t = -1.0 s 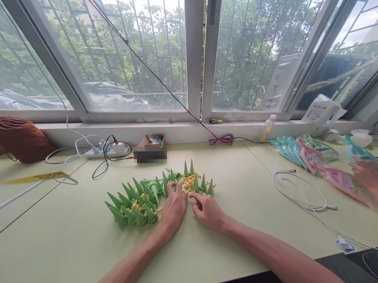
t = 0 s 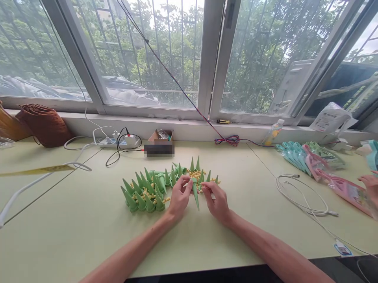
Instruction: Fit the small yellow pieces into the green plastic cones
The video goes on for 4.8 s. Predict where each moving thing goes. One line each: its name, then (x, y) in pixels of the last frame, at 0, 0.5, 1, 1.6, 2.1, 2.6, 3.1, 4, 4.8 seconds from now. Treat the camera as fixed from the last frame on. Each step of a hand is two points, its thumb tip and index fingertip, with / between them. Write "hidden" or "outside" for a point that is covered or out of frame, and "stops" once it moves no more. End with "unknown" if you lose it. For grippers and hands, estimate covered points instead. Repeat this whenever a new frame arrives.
green plastic cone: (196, 193) (198, 197) (196, 198) (194, 198) (194, 197) (194, 198) (193, 200) (194, 199) (195, 202)
left hand: (195, 180)/(193, 183) (199, 184)/(198, 188) (199, 185)/(197, 188) (196, 186)/(195, 190) (196, 185)/(195, 187) (196, 186)/(195, 189) (197, 187)/(195, 192) (200, 193)/(199, 190) (200, 190)/(197, 196)
right hand: (205, 188)/(201, 186) (204, 188)/(200, 185) (202, 188)/(198, 188) (201, 190)/(198, 193) (202, 189)/(198, 188) (201, 190)/(197, 191) (201, 191)/(202, 197) (202, 190)/(208, 202) (202, 189)/(206, 201)

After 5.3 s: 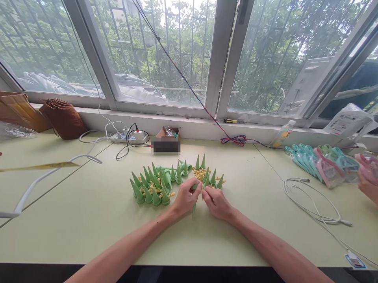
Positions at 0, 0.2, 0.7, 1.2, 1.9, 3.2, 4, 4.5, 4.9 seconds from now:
green plastic cone: (195, 200) (195, 199) (199, 194) (196, 189) (196, 190) (197, 190) stops
left hand: (202, 184)/(200, 192) (202, 183)/(201, 190) (202, 194)/(204, 188) (199, 189)/(201, 185) (198, 189)/(200, 186) (200, 190)/(201, 186) stops
right hand: (204, 192)/(207, 201) (204, 190)/(207, 200) (207, 187)/(213, 197) (204, 189)/(205, 192) (204, 188)/(204, 194) (204, 188)/(202, 192) (206, 188)/(211, 199) stops

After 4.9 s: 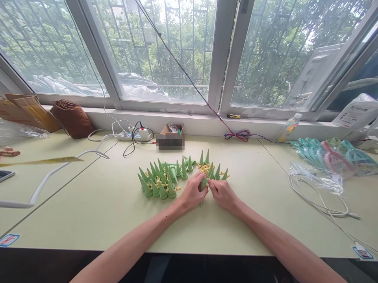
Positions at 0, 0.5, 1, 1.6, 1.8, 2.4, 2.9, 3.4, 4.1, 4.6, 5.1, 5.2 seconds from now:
left hand: (205, 187)/(207, 185) (202, 181)/(204, 178) (204, 183)/(205, 180) (204, 186)/(205, 182) (204, 186)/(205, 182) (210, 189)/(207, 183) (211, 190)/(207, 184) (211, 191)/(207, 185) (213, 187)/(206, 185) (210, 181)/(206, 187) (209, 178)/(208, 187) (207, 177)/(208, 184)
right hand: (210, 182)/(216, 192) (208, 184)/(204, 176) (209, 183)/(203, 178) (208, 184)/(206, 185) (209, 183)/(206, 185) (210, 183)/(214, 193) (210, 183)/(214, 193) (210, 183)/(215, 192) (213, 180)/(217, 191) (211, 182)/(212, 192) (210, 183)/(215, 192) (210, 183)/(215, 192)

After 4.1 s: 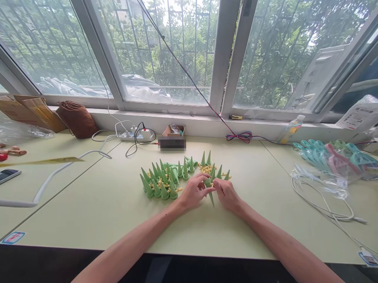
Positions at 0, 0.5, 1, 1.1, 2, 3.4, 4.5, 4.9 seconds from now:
left hand: (215, 188)/(208, 187) (211, 182)/(207, 188) (210, 179)/(209, 188) (209, 178)/(210, 185) (211, 183)/(208, 176) (211, 185)/(210, 179) (209, 178)/(208, 177) (208, 178)/(205, 179)
right hand: (215, 181)/(219, 192) (213, 183)/(213, 193) (212, 184)/(216, 194) (212, 184)/(217, 194) (214, 181)/(213, 178) (214, 181)/(215, 189) stops

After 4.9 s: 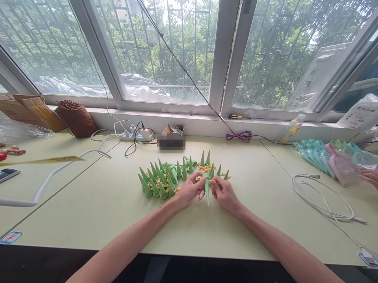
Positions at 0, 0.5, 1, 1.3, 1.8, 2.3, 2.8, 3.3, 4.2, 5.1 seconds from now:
green plastic cone: (207, 188) (208, 188) (208, 188) (208, 186) (207, 188) (207, 187) (207, 188) (206, 190) (203, 181) (202, 192)
left hand: (207, 178)/(204, 179) (208, 181)/(207, 179) (209, 180)/(207, 179) (209, 180)/(207, 179) (208, 179)/(206, 179) (209, 180)/(207, 179) (208, 178)/(209, 177) (209, 180)/(209, 177) (204, 174)/(203, 171) (205, 181)/(205, 179)
right hand: (211, 181)/(214, 190) (212, 180)/(216, 189) (211, 181)/(215, 190) (211, 182)/(216, 191) (210, 182)/(215, 191) (210, 180)/(216, 189) (213, 179)/(213, 190) (209, 182)/(211, 191) (209, 181)/(209, 190) (212, 183)/(207, 178)

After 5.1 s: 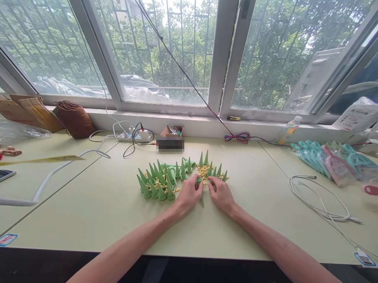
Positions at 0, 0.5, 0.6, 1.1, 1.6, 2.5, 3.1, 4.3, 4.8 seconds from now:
right hand: (211, 184)/(206, 179) (210, 187)/(203, 182) (210, 186)/(204, 182) (208, 187)/(209, 190) (210, 183)/(210, 188) (209, 182)/(208, 186) (211, 179)/(209, 183) (207, 182)/(208, 189) (206, 184)/(206, 186)

